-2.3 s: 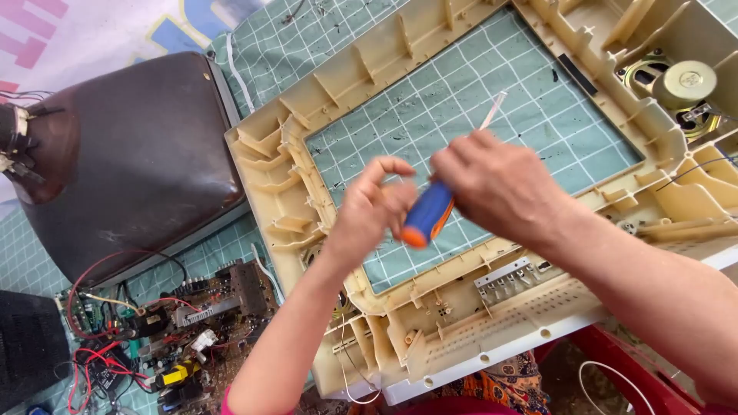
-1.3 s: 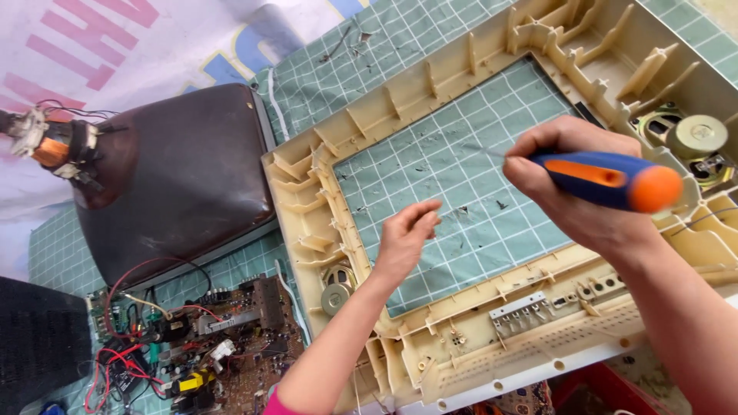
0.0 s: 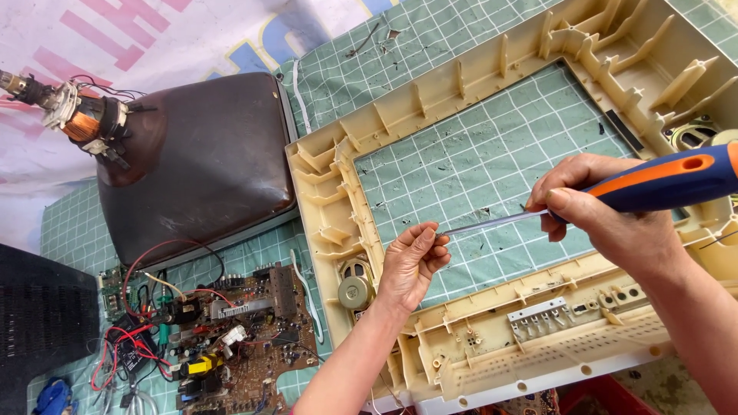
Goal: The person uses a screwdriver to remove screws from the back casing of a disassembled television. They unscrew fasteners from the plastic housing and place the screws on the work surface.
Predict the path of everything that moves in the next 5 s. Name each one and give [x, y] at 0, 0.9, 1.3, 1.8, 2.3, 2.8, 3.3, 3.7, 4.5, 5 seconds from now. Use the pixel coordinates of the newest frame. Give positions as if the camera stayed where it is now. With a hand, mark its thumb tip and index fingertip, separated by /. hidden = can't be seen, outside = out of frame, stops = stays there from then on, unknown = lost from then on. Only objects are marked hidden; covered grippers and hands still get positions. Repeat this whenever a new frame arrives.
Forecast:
blue and orange screwdriver: [617, 193] [592, 188] [591, 183] [654, 190] [650, 264] [610, 274] [599, 278] [591, 281] [589, 282] [572, 297]
small metal screw: [439, 234] [433, 232] [430, 232] [505, 240] [557, 270] hidden hidden hidden hidden hidden
left hand: [431, 234]/[435, 226] [425, 232]/[430, 227] [418, 227]/[431, 227] [448, 244]/[459, 243] [513, 299]/[516, 308] [518, 313]/[542, 300] [515, 319]/[536, 303] [512, 318]/[534, 303] [568, 279]/[549, 282] [563, 301]/[558, 295]
right hand: [545, 190]/[541, 207] [527, 199]/[529, 196] [525, 192]/[527, 191] [580, 193]/[591, 201] [582, 260]/[605, 273] [558, 277]/[576, 279] [549, 283]/[565, 281] [547, 286]/[561, 285] [545, 296]/[555, 282] [591, 316]/[554, 281]

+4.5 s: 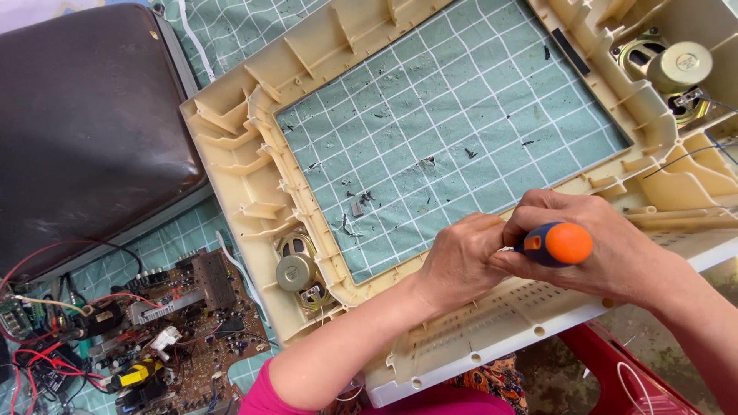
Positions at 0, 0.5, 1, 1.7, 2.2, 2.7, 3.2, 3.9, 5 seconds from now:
blue and orange screwdriver: [544, 244] [529, 268] [555, 279] [537, 263] [541, 270] [533, 259] [531, 259] [531, 254] [535, 273]
left hand: [522, 243]/[502, 247] [517, 267]/[512, 260] [541, 273]/[541, 251] [541, 274]/[534, 235] [526, 267]/[544, 239] [539, 283]/[533, 234] [532, 261]/[527, 244] [534, 258]/[526, 241] [529, 269]/[536, 253]
right hand: [498, 266]/[509, 248] [552, 298]/[510, 261] [565, 304]/[521, 262] [536, 327]/[527, 231] [547, 296]/[520, 248] [500, 299]/[536, 234] [546, 306]/[502, 231] [540, 299]/[504, 227] [547, 296]/[504, 248]

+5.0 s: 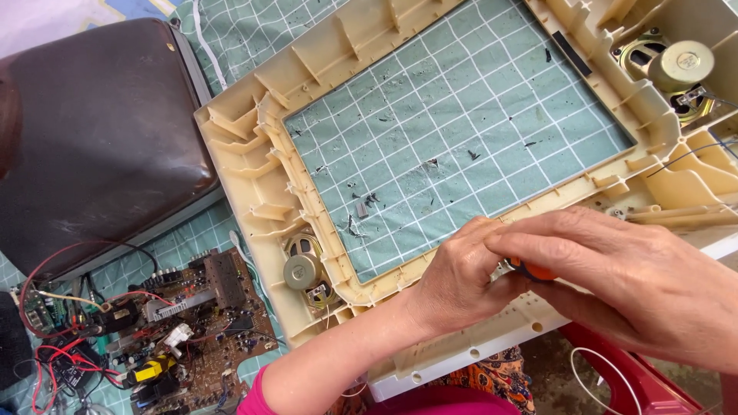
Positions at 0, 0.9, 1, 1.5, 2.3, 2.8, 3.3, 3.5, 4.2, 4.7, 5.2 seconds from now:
left hand: [527, 266]/[532, 250] [533, 263]/[532, 238] [533, 267]/[527, 253] [533, 274]/[533, 239] [521, 272]/[515, 259] [528, 270]/[528, 257] [535, 268]/[531, 254] [539, 277]/[540, 248] [532, 268]/[536, 250] [526, 275]/[533, 257] [539, 283]/[537, 249]
right hand: [541, 289]/[498, 243] [524, 292]/[514, 214] [550, 288]/[503, 249] [505, 292]/[528, 213] [538, 292]/[498, 254] [503, 294]/[520, 231] [556, 314]/[502, 258] [510, 293]/[532, 221] [513, 301]/[517, 220] [546, 297]/[506, 259] [512, 287]/[522, 220]

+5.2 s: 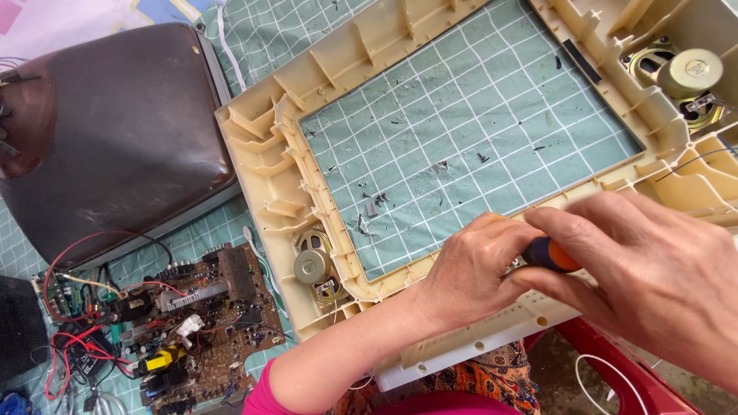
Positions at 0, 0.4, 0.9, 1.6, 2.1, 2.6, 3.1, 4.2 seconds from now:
blue and orange screwdriver: [547, 254] [548, 259] [571, 287] [560, 268] [551, 255] [571, 266] [561, 262] [572, 259]
left hand: [547, 271]/[546, 242] [546, 269]/[553, 239] [551, 274]/[535, 259] [543, 272]/[551, 244] [540, 256]/[537, 235] [558, 263]/[538, 237] [544, 264]/[543, 239] [537, 255]/[528, 246]
right hand: [520, 275]/[531, 210] [539, 299]/[520, 225] [569, 306]/[511, 274] [547, 303]/[525, 246] [515, 281]/[537, 234] [522, 276]/[526, 256] [526, 280]/[533, 243] [529, 277]/[522, 248]

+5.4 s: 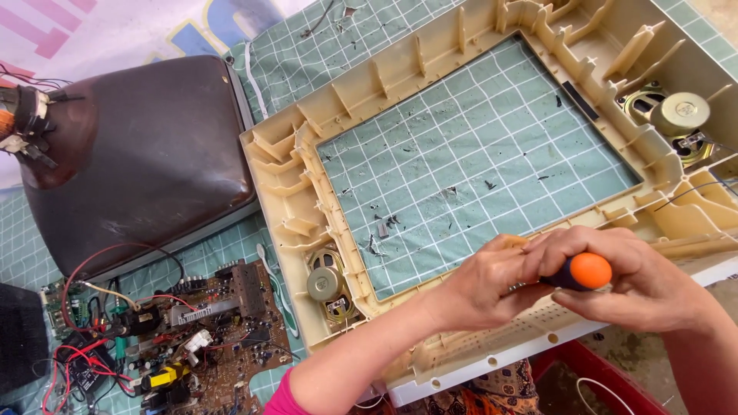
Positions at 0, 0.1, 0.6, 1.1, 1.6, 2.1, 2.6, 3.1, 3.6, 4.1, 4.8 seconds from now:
blue and orange screwdriver: [570, 272] [569, 267] [573, 248] [632, 256] [633, 255] [623, 242] [516, 200] [462, 183] [448, 199] [439, 205] [432, 199]
left hand: [551, 291]/[557, 273] [528, 266]/[549, 235] [503, 274]/[512, 256] [515, 275]/[511, 268] [477, 193]/[489, 180] [478, 192]/[473, 190] [359, 258]/[361, 243] [328, 271]/[335, 259] [339, 277]/[345, 263] [337, 276]/[345, 263] [335, 277]/[338, 261]
right hand: [553, 294]/[547, 278] [547, 292]/[546, 269] [541, 260]/[549, 237] [625, 263]/[635, 237] [619, 259]/[645, 236] [605, 242]/[636, 217] [533, 176]/[534, 159] [504, 131]/[490, 123] [485, 165]/[476, 138] [467, 171]/[466, 145] [450, 161]/[448, 149]

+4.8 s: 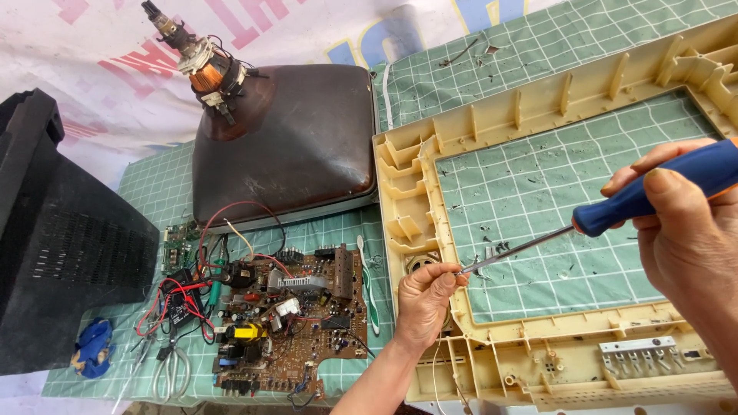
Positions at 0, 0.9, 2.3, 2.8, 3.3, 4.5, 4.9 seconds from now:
blue and orange screwdriver: [611, 211] [727, 316] [702, 293] [686, 288] [682, 285] [690, 291] [687, 291]
small metal screw: [460, 272] [547, 321] hidden hidden hidden hidden hidden
left hand: [451, 278]/[455, 265] [491, 304]/[495, 300] [500, 307]/[498, 301] [500, 308]/[499, 301] [523, 314]/[521, 306] [606, 356]/[614, 339] [597, 353]/[616, 337]
right hand: [653, 172]/[644, 164] outside [660, 298]/[674, 278] [652, 292]/[666, 277] [644, 291]/[661, 275] [651, 291]/[671, 276] [647, 290]/[667, 275]

